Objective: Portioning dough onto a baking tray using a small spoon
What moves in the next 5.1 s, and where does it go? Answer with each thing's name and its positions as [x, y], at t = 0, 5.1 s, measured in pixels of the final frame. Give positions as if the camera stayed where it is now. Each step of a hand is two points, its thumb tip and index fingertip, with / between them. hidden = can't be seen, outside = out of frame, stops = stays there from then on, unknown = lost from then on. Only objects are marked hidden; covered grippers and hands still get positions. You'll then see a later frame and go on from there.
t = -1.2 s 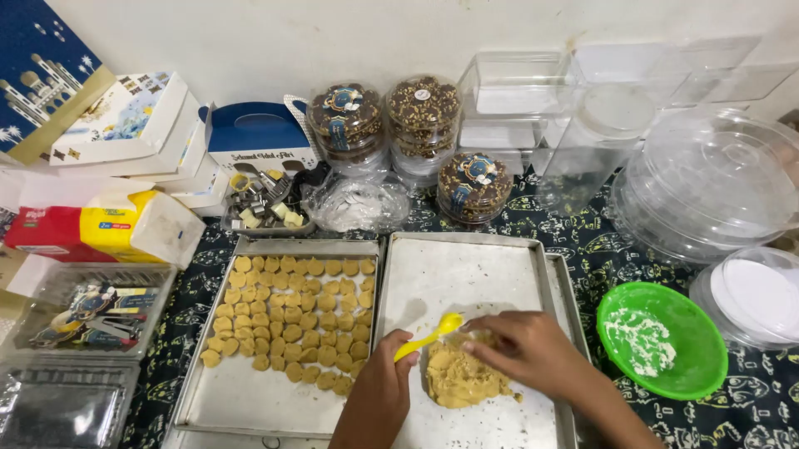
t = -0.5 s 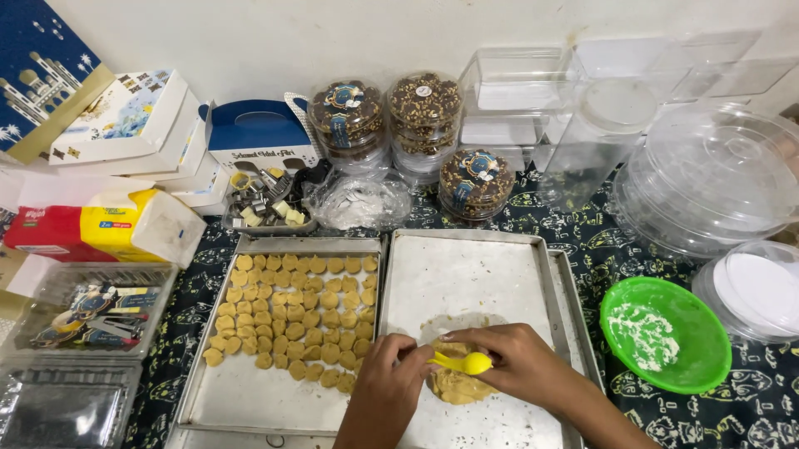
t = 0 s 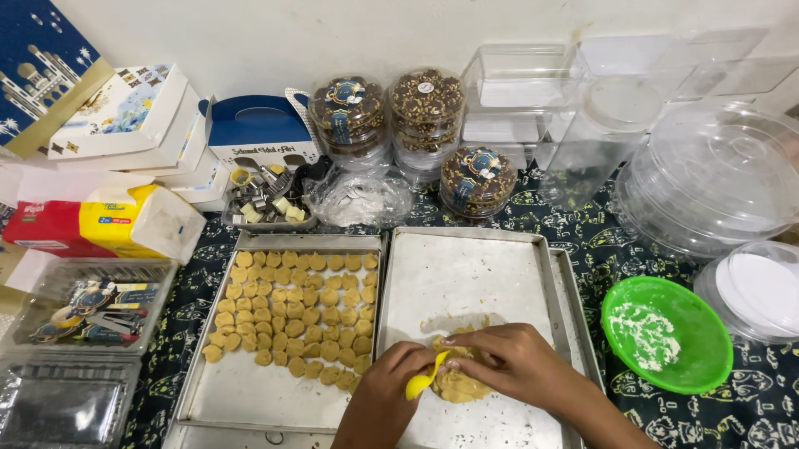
yellow measuring spoon: [427, 375] [435, 339]
right hand: [454, 367]/[444, 340] [470, 342]/[471, 332]

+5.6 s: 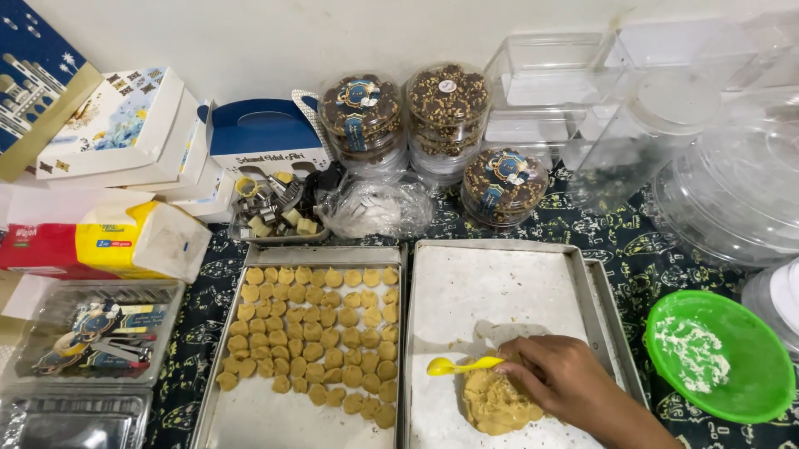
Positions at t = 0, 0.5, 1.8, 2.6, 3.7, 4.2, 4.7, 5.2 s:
yellow measuring spoon: [463, 367] [472, 359] [422, 372] [425, 400] [420, 400] [420, 403] [447, 382] [449, 383]
small piece of dough: hidden hidden hidden hidden hidden hidden [527, 366] [485, 370]
right hand: [502, 371]/[502, 360] [508, 372]/[501, 365] [519, 371]/[512, 350] [517, 402]/[509, 359] [537, 411]/[519, 385] [533, 404]/[529, 392] [536, 383]/[518, 364] [514, 403]/[489, 372]

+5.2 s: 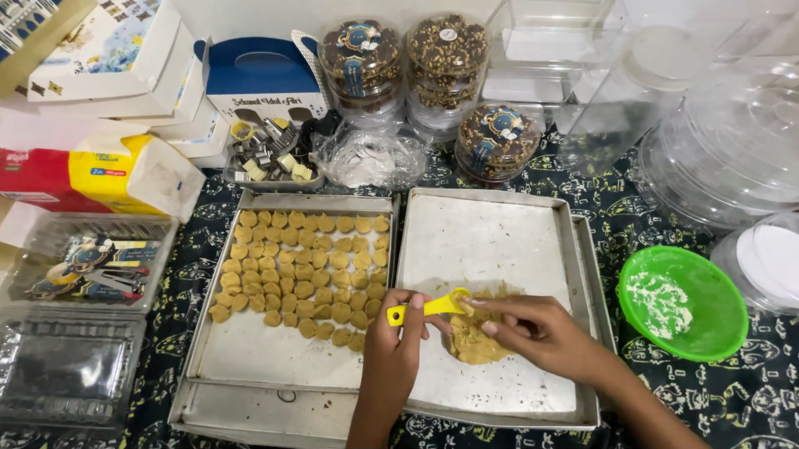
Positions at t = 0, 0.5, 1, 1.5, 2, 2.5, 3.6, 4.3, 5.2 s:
yellow measuring spoon: [428, 308] [428, 311] [444, 302] [450, 295] [453, 308] [440, 305] [418, 315] stops
small piece of dough: [463, 302] [463, 301] [477, 296] [480, 291] [483, 305] [471, 305] [442, 315] stops
left hand: [421, 298]/[430, 309] [417, 300]/[428, 312] [440, 301]/[441, 307] [450, 294]/[450, 306] [455, 307]/[443, 322] [446, 323]/[416, 322] [419, 324]/[398, 317] [415, 325]/[397, 314] [418, 327]/[395, 320]
right hand: [488, 331]/[467, 304] [484, 328]/[468, 301] [490, 318]/[478, 296] [494, 311]/[484, 291] [491, 320]/[493, 309] [501, 317]/[497, 296] [503, 317]/[499, 290] [646, 308]/[650, 288] [656, 295]/[646, 295]

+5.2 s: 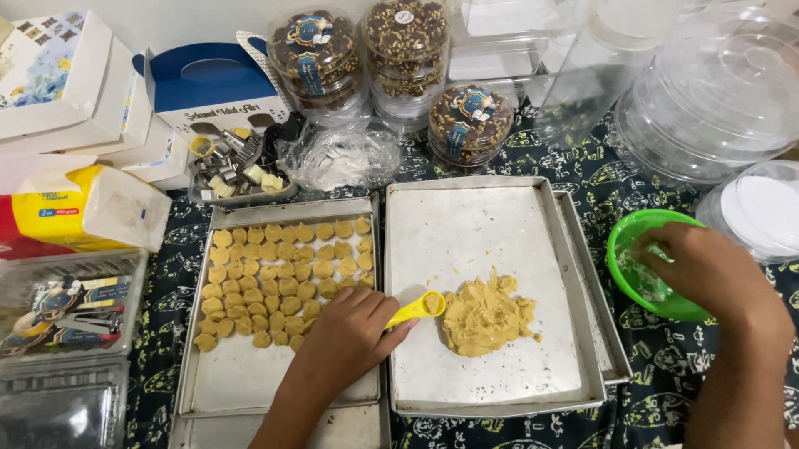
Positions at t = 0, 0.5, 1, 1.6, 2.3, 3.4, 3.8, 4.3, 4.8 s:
yellow measuring spoon: [411, 312] [412, 311] [412, 312] [412, 313] [413, 311] [412, 310] [424, 279] [459, 263] [429, 272]
small piece of dough: [433, 303] [433, 304] [434, 304] [434, 304] [435, 303] [436, 301] [443, 270] [474, 250] [449, 258]
left hand: [414, 322]/[389, 319] [413, 322]/[391, 316] [413, 323]/[392, 318] [413, 324]/[392, 316] [414, 322]/[392, 316] [418, 318]/[393, 319] [424, 296]/[406, 281] [467, 275]/[439, 279] [437, 283]/[413, 282]
right hand: [648, 255]/[638, 256] [644, 273]/[654, 255] [647, 256]/[646, 254] [643, 257]/[637, 258] [637, 257]/[629, 258] [449, 323]/[434, 302] [411, 357]/[384, 311] [219, 410]/[238, 352] [477, 283]/[478, 248]

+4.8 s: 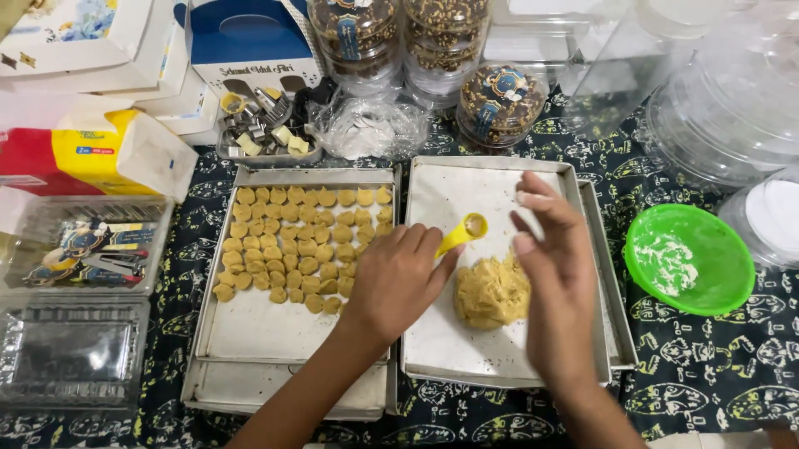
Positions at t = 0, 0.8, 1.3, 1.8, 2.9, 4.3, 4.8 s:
yellow measuring spoon: [454, 238] [438, 254] [440, 258] stops
small piece of dough: [476, 226] [467, 242] [465, 247] stops
left hand: [462, 249]/[436, 247] [450, 263]/[423, 262] [445, 268]/[424, 268] [448, 273]/[427, 268] [446, 273]/[425, 276] [447, 276]/[447, 239] [448, 275]/[448, 239]
right hand: [510, 242]/[515, 207] [476, 266]/[467, 238] [479, 263]/[472, 248] [481, 265]/[471, 249] [474, 270]/[469, 245] [481, 265]/[467, 254] [485, 266]/[469, 254]

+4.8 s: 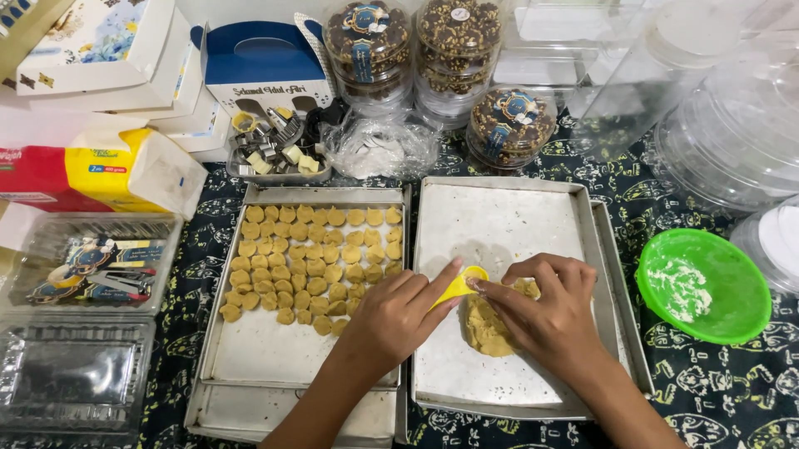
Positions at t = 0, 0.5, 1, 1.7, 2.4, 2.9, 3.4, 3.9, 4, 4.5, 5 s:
yellow measuring spoon: [453, 289] [454, 289] [454, 289] [465, 290] [462, 289] [465, 299] [469, 313] hidden hidden hidden [461, 303]
small piece of dough: [474, 278] [475, 278] [471, 280] [483, 283] [481, 284] [412, 253] [258, 306] [248, 320] [247, 322] [244, 316] [244, 316]
left hand: [456, 303]/[457, 266] [455, 303]/[455, 268] [455, 301]/[451, 275] [454, 305]/[460, 278] [454, 305]/[459, 273] [463, 313]/[464, 282] [470, 318]/[464, 296] [451, 320]/[451, 313] [454, 322]/[453, 318] [440, 329]/[464, 318] [462, 314]/[449, 295]
right hand: [493, 294]/[478, 281] [487, 294]/[481, 269] [481, 298]/[474, 276] [491, 297]/[480, 280] [478, 295]/[477, 294] [432, 262]/[414, 256] [260, 300]/[264, 302] [281, 300]/[251, 314] [281, 301]/[262, 321] [280, 296]/[257, 311] [324, 255]/[270, 275]

